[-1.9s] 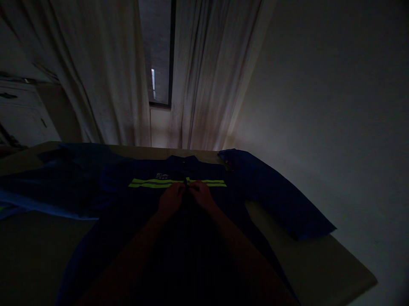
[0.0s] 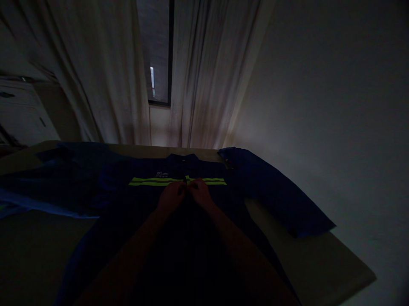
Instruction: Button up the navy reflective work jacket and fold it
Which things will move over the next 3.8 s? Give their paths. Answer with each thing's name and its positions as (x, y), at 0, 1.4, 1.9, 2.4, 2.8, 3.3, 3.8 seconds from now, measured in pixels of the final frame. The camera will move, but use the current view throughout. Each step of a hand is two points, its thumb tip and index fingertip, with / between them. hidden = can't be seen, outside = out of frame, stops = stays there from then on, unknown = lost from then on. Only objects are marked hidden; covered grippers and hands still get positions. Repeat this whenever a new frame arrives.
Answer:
left hand: (183, 190)/(186, 186) (181, 198)/(183, 197) (185, 211)/(189, 208) (185, 212)/(190, 200) (185, 213)/(189, 208) stops
right hand: (188, 188)/(188, 188) (190, 211)/(197, 207) (196, 207)/(193, 209) (193, 207)/(194, 207) (193, 212)/(194, 212) (191, 213)/(190, 212) (192, 208)/(189, 213)

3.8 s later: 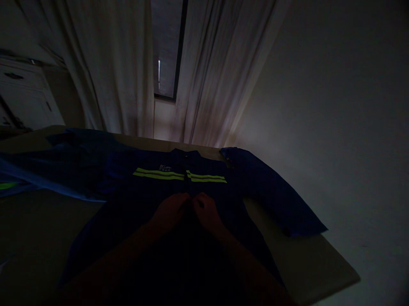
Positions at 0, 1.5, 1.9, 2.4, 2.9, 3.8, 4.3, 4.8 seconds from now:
navy reflective work jacket: (182, 212) (182, 212) (180, 207) (180, 203) (179, 205) stops
left hand: (185, 203)/(189, 204) (184, 205)/(186, 204) (185, 195)/(188, 187) (178, 194)/(182, 190) (179, 210)/(184, 210) (179, 210)/(185, 209) (178, 212)/(182, 214) (181, 210)/(183, 210)
right hand: (193, 201)/(190, 206) (191, 201)/(190, 202) (190, 194)/(190, 189) (193, 206)/(193, 204) (190, 206)/(189, 206) (186, 210)/(185, 209) stops

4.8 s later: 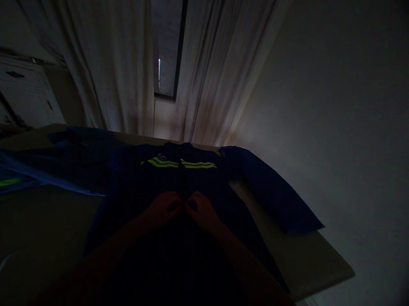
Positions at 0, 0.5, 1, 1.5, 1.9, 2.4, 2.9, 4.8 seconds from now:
left hand: (180, 207)/(182, 207) (177, 210)/(183, 208) (177, 207)/(182, 207) (176, 207)/(180, 204) (178, 208)/(182, 207) (176, 209)/(180, 211) (181, 206)/(179, 208) (193, 217)/(195, 219)

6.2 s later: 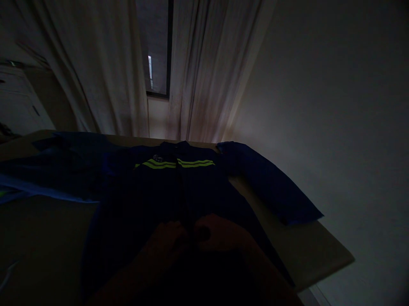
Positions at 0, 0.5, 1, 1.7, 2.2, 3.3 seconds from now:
right hand: (198, 249)/(197, 241) (196, 247)/(192, 246) (193, 246)/(193, 246) (193, 245)/(200, 246) (191, 247)/(188, 243) (193, 251)/(193, 248)

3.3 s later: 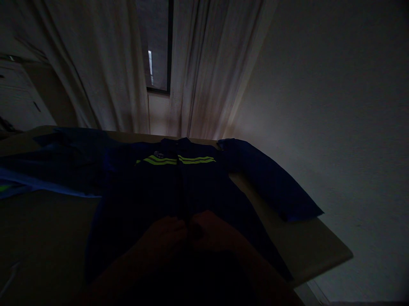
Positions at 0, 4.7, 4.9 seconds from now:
left hand: (181, 238)/(183, 244) (145, 144)/(143, 144) (132, 152)/(134, 150)
right hand: (193, 246)/(193, 242) (210, 154)/(209, 151) (218, 160)/(215, 158)

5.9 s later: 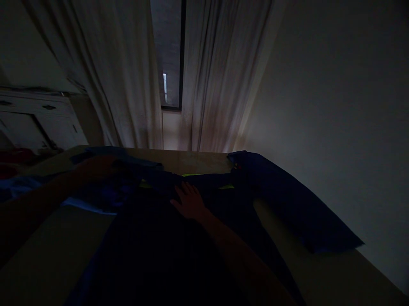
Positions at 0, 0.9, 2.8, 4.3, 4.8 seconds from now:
navy reflective work jacket: (184, 233) (192, 233) (192, 232) (194, 222) (195, 222)
left hand: (125, 165)/(122, 164) (166, 212)/(177, 201) (173, 223)/(173, 208) (233, 195)/(233, 193) (232, 195)/(235, 191)
right hand: (171, 200)/(175, 186) (173, 199)/(180, 179) (256, 189)/(255, 190) (250, 189)/(246, 190) (248, 186)/(244, 180)

